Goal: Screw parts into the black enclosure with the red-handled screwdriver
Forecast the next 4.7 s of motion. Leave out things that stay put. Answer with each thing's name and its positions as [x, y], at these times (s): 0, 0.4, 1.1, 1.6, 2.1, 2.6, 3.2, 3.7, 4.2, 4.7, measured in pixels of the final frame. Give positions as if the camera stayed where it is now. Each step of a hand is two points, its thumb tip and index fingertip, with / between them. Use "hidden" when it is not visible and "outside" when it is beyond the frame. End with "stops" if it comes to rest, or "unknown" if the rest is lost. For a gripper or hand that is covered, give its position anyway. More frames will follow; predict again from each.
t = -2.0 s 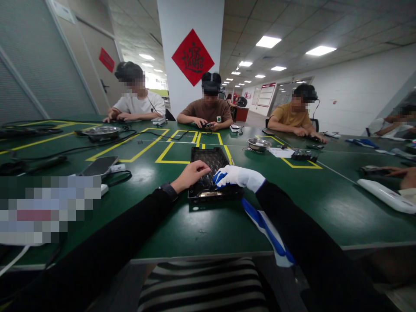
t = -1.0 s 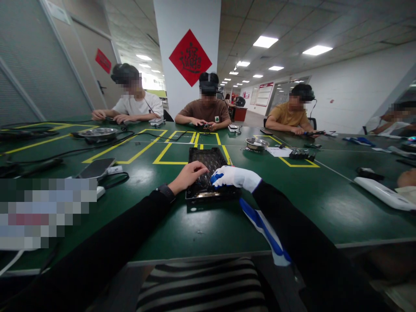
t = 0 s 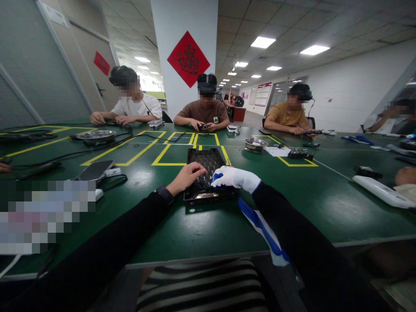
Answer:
red-handled screwdriver: hidden hidden [233, 176] [235, 173] [232, 146] [222, 146] stops
left hand: [205, 171]/[206, 174] [203, 169]/[205, 172] [189, 167]/[190, 164] [188, 167]/[188, 164] [203, 165]/[203, 165] [209, 178]/[209, 178] [210, 182]/[209, 182] stops
right hand: [215, 186]/[215, 188] [219, 160]/[214, 162] [236, 174]/[229, 170] [239, 167]/[235, 166] [230, 147]/[226, 146] [221, 151]/[213, 150] [219, 154]/[211, 155] [222, 152]/[211, 156] [220, 152]/[212, 156] [220, 154]/[216, 156]

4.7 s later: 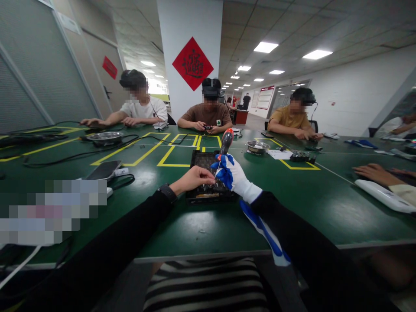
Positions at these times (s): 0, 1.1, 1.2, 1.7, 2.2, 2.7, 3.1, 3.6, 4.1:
right hand: [224, 156]/[220, 158] [223, 158]/[223, 158] [225, 156]/[222, 158] [224, 156]/[222, 157] [228, 155]/[225, 156] [231, 152]/[224, 152] [231, 153]/[224, 153] stops

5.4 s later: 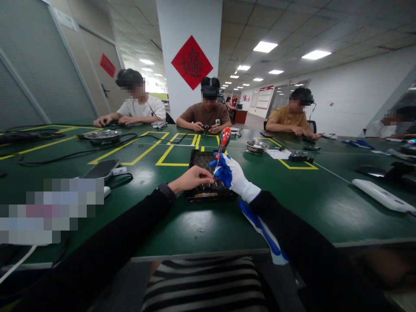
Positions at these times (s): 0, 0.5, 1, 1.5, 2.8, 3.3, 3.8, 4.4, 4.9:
red-handled screwdriver: [222, 147] [225, 150] [224, 148] [224, 147] [223, 147] [247, 156] [245, 157] [244, 159] [242, 158]
left hand: [214, 182]/[215, 183] [214, 181]/[215, 184] [215, 182]/[216, 184] [215, 182]/[217, 184] [215, 182]/[216, 184] [203, 160]/[209, 165] [205, 162]/[208, 167] [208, 171]/[207, 163] [210, 172]/[209, 169]
right hand: [223, 155]/[218, 157] [222, 156]/[220, 159] [222, 155]/[219, 157] [220, 158]/[220, 158] [224, 154]/[218, 157] [238, 153]/[239, 152] unknown

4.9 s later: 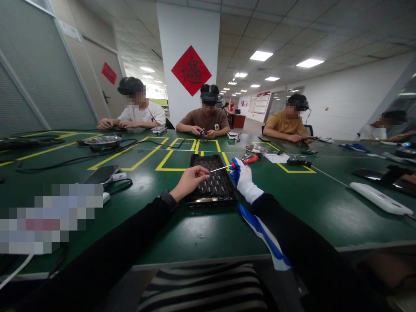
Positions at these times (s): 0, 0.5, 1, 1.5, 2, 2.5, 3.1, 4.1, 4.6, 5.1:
red-handled screwdriver: [240, 163] [240, 166] [233, 177] hidden hidden hidden hidden hidden hidden hidden
left hand: [210, 177]/[209, 174] [210, 177]/[212, 174] [211, 179]/[213, 177] [211, 180]/[212, 175] [211, 183]/[213, 176] [212, 181]/[211, 179] [210, 182]/[209, 183] [211, 179]/[210, 182] [211, 180]/[210, 182] [210, 177]/[207, 178]
right hand: [236, 159]/[235, 164] [238, 165]/[237, 160] [239, 170]/[232, 165] [213, 179]/[213, 181] [215, 180]/[215, 182] [215, 178]/[214, 179] [214, 180]/[214, 180] [214, 180]/[215, 182] [213, 181]/[214, 181] [218, 186]/[218, 185]

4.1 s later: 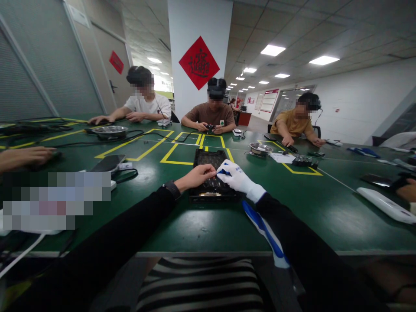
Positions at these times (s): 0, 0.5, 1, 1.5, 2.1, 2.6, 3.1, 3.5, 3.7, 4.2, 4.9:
red-handled screwdriver: hidden hidden hidden hidden [233, 168] [233, 168] [233, 168] [233, 168] [237, 177] [241, 179] [246, 143]
left hand: [216, 174]/[215, 177] [217, 175]/[215, 177] [216, 172]/[212, 172] [217, 176]/[214, 173] [216, 176]/[215, 174] [217, 176]/[215, 175] [217, 176]/[215, 175] [217, 176]/[215, 176] [217, 175]/[215, 175] [217, 176]/[215, 175] [229, 178]/[224, 182]
right hand: [219, 175]/[221, 178] [218, 176]/[219, 176] [223, 181]/[223, 181] [222, 188]/[220, 188] [222, 189]/[220, 192] [221, 190]/[222, 191] [221, 191]/[220, 189] [240, 155]/[237, 147] [242, 177]/[233, 167] [245, 172]/[237, 170] [239, 153]/[233, 150]

